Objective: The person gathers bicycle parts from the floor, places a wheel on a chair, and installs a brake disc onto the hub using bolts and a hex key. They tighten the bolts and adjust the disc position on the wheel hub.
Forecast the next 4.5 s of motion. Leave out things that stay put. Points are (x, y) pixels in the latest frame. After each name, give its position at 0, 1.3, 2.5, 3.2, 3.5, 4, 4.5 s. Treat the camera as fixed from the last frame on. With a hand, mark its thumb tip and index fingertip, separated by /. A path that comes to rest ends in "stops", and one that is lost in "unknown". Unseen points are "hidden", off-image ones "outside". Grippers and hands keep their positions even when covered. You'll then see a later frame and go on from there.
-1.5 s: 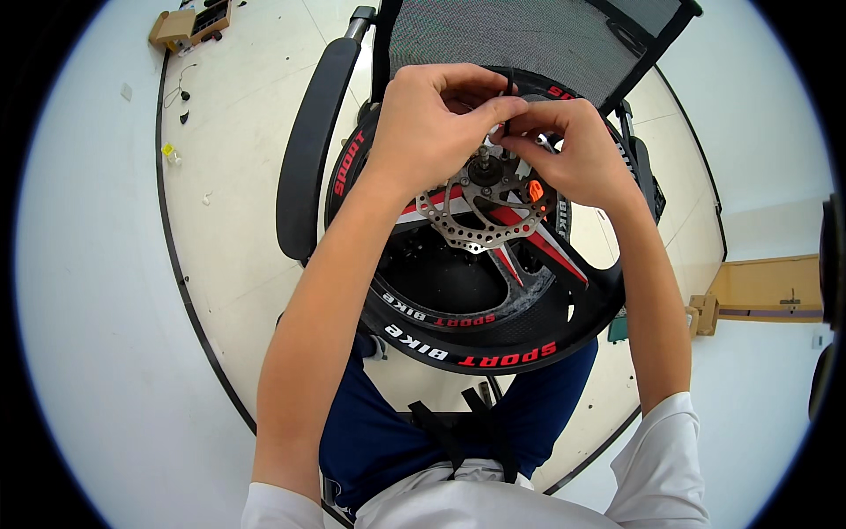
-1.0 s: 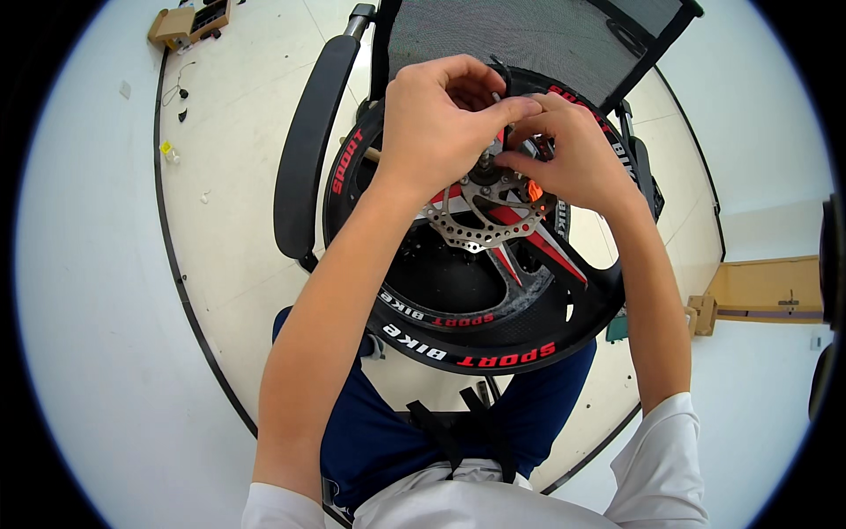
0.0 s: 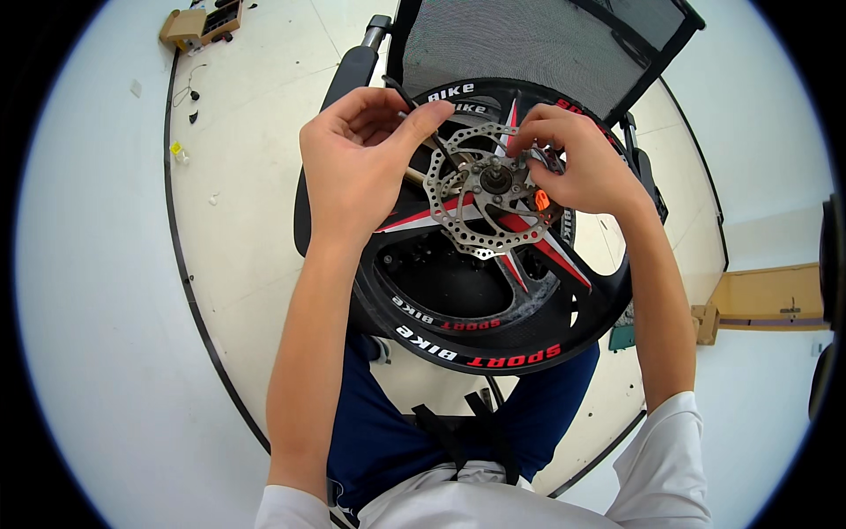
black three-spoke bicycle wheel with brake disc and sprocket: (492, 214) (492, 214) (492, 214) (497, 201) (562, 190) (146, 209) (256, 311)
black L-shaped hex key: (426, 123) (406, 160) hidden hidden hidden hidden hidden
left hand: (444, 110)/(414, 115) (427, 154)/(405, 158) (540, 360)/(535, 339) (388, 233)/(394, 250) (446, 258)/(446, 276) (144, 326)/(169, 361) (251, 374)/(256, 388)
right hand: (522, 169)/(525, 157) (494, 153)/(497, 145) (543, 316)/(522, 325) (614, 214)/(609, 217) (693, 228)/(690, 229) (510, 77)/(468, 45) (259, 265)/(282, 261)

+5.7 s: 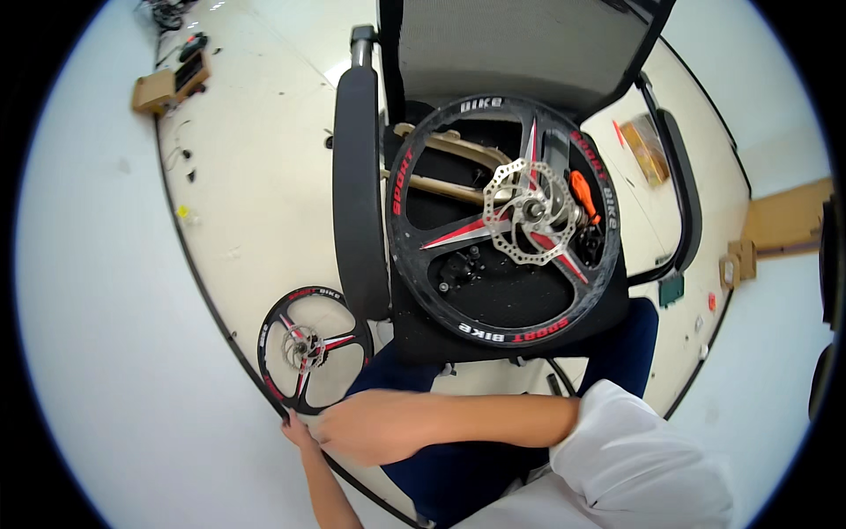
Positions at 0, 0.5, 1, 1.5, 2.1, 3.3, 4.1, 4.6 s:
black L-shaped hex key: hidden (490, 287) (601, 220) (589, 187) (577, 196) (585, 201) (578, 198) (579, 187)
left hand: (290, 409)/(289, 410) (409, 322)/(403, 313) (571, 249)/(571, 233) (540, 207)/(540, 189) (534, 230)/(540, 208) (499, 182)/(495, 184) (545, 207)/(546, 188) (552, 213)/(551, 199)
right hand: (347, 440)/(351, 433) (488, 296)/(491, 284) (596, 210)/(571, 219) (581, 186)/(584, 184) (568, 194)/(571, 191) (595, 173)/(572, 185) (580, 186)/(569, 186) (574, 192)/(572, 170)

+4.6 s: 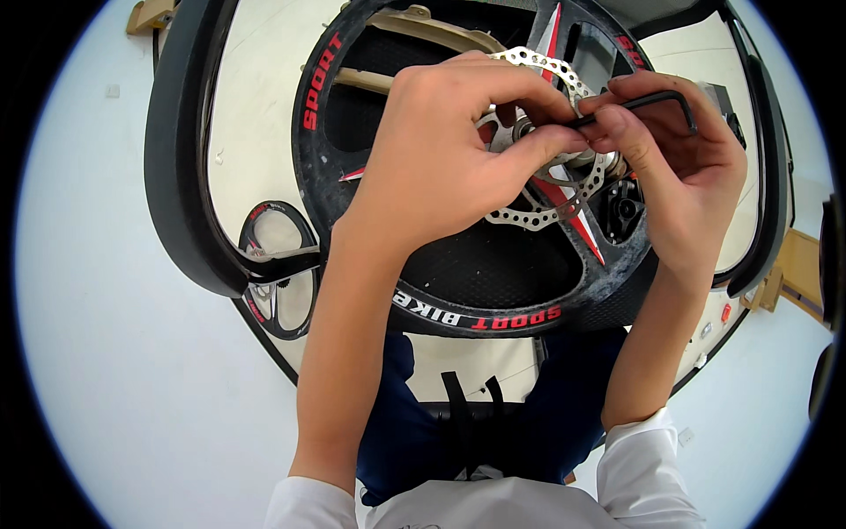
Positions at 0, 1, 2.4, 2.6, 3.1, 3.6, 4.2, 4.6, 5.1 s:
black L-shaped hex key: (624, 107) (678, 102) (601, 110) (606, 112) (611, 114) (609, 121) (601, 124) (600, 122) (616, 131)
silver perforated brake disc: (531, 139) (513, 129) (526, 139) stops
left hand: (561, 143)/(562, 116) (509, 143)/(482, 73) (553, 123)/(566, 115) (543, 131)/(559, 115) (547, 132)/(562, 117) (566, 144)/(571, 130) (565, 144)/(563, 130) (573, 148)/(567, 119) (564, 157)/(572, 122)
right hand: (611, 113)/(614, 72) (680, 102)/(677, 86) (600, 113)/(603, 98) (604, 119)/(604, 94) (608, 121)/(608, 100) (614, 128)/(603, 100) (636, 115)/(605, 94) (639, 110)/(610, 80) (599, 134)/(600, 88)

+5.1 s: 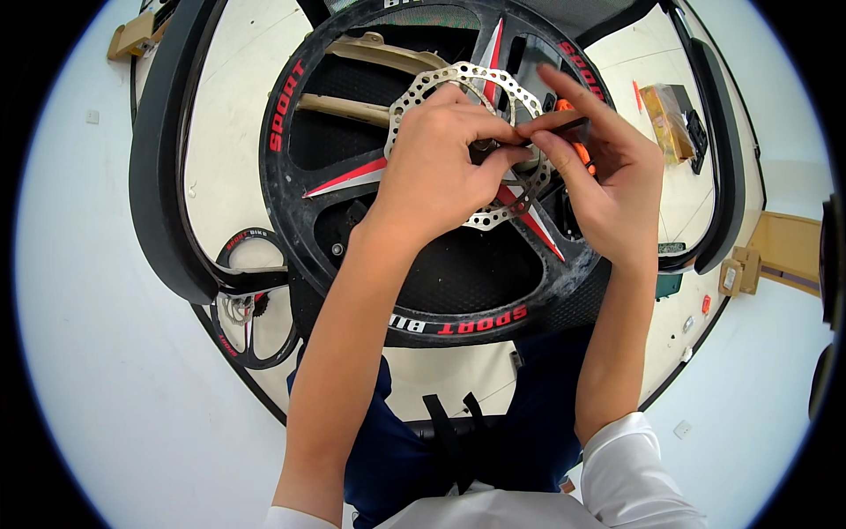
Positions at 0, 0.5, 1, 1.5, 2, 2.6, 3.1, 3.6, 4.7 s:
black L-shaped hex key: (555, 130) (545, 120) (556, 116) (599, 113) (605, 115) (601, 119) (607, 122) (626, 124) hidden
left hand: (513, 163)/(517, 129) (502, 150)/(502, 119) (510, 155)/(503, 133) (499, 160)/(494, 141) (505, 158)/(498, 142) (503, 160)/(500, 144) (503, 161)/(496, 142) (489, 149)/(493, 129) (391, 129)/(372, 99)
right hand: (540, 135)/(537, 92) (540, 131)/(534, 109) (544, 128)/(534, 106) (588, 121)/(581, 88) (596, 120)/(588, 91) (593, 127)/(580, 97) (601, 133)/(586, 98) (615, 135)/(599, 108) (497, 104)/(500, 88)

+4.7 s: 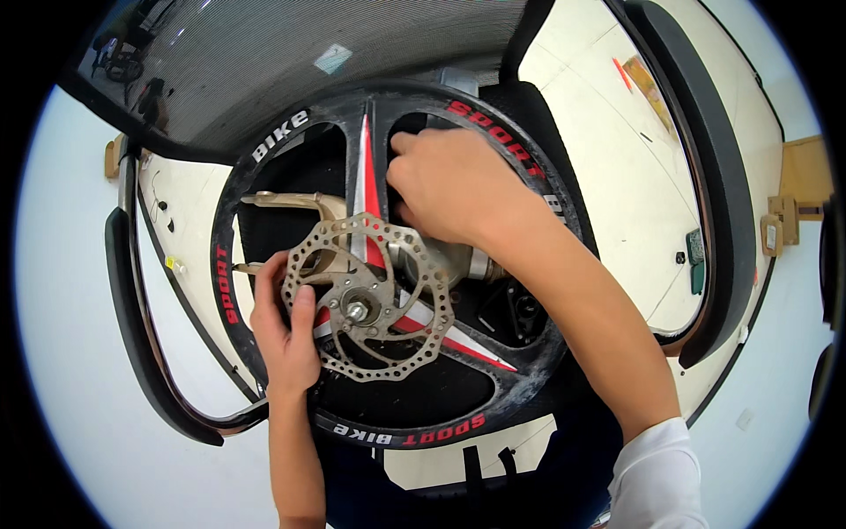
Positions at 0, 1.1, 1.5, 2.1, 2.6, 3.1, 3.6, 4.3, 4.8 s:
black L-shaped hex key: hidden (545, 299) (516, 373) (501, 373) (516, 374) (516, 370) (512, 373) (525, 365) (457, 385)
left hand: (306, 287)/(289, 254) (392, 359)/(386, 343) (424, 324)/(406, 315) (404, 320)/(401, 307) (404, 313)/(386, 298) (393, 323)/(373, 305) (376, 325)/(365, 324) (407, 317)/(392, 311) (418, 395)/(418, 383)
right hand: (418, 200)/(417, 179) (516, 313)/(521, 295) (481, 378)/(486, 365) (471, 378)/(473, 369) (483, 384)/(482, 379) (488, 388)/(485, 381) (482, 390)/(481, 383) (496, 383)/(495, 379) (452, 401)/(456, 390)

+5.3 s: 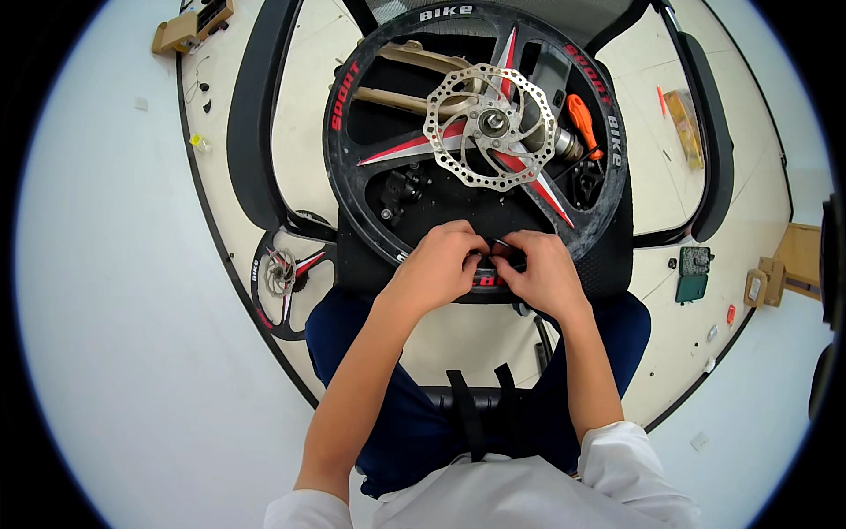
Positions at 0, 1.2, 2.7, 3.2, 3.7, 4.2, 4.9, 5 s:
black L-shaped hex key: (506, 247) (513, 247) (495, 78) (492, 91) (482, 98) (487, 74) (522, 92) (513, 85)
left hand: (470, 259)/(480, 249) (469, 254)/(468, 250) (463, 115)/(473, 102) (477, 117)/(485, 100) (482, 114)/(490, 100) (489, 112)/(480, 101) (477, 112)/(484, 97) (475, 115)/(484, 100)
right hand: (502, 261)/(505, 252) (508, 263)/(510, 252) (509, 57)/(499, 57) (506, 66)/(499, 54) (502, 71)/(483, 83) (492, 96)/(490, 67) (507, 102)/(504, 91) (505, 99)/(496, 80)

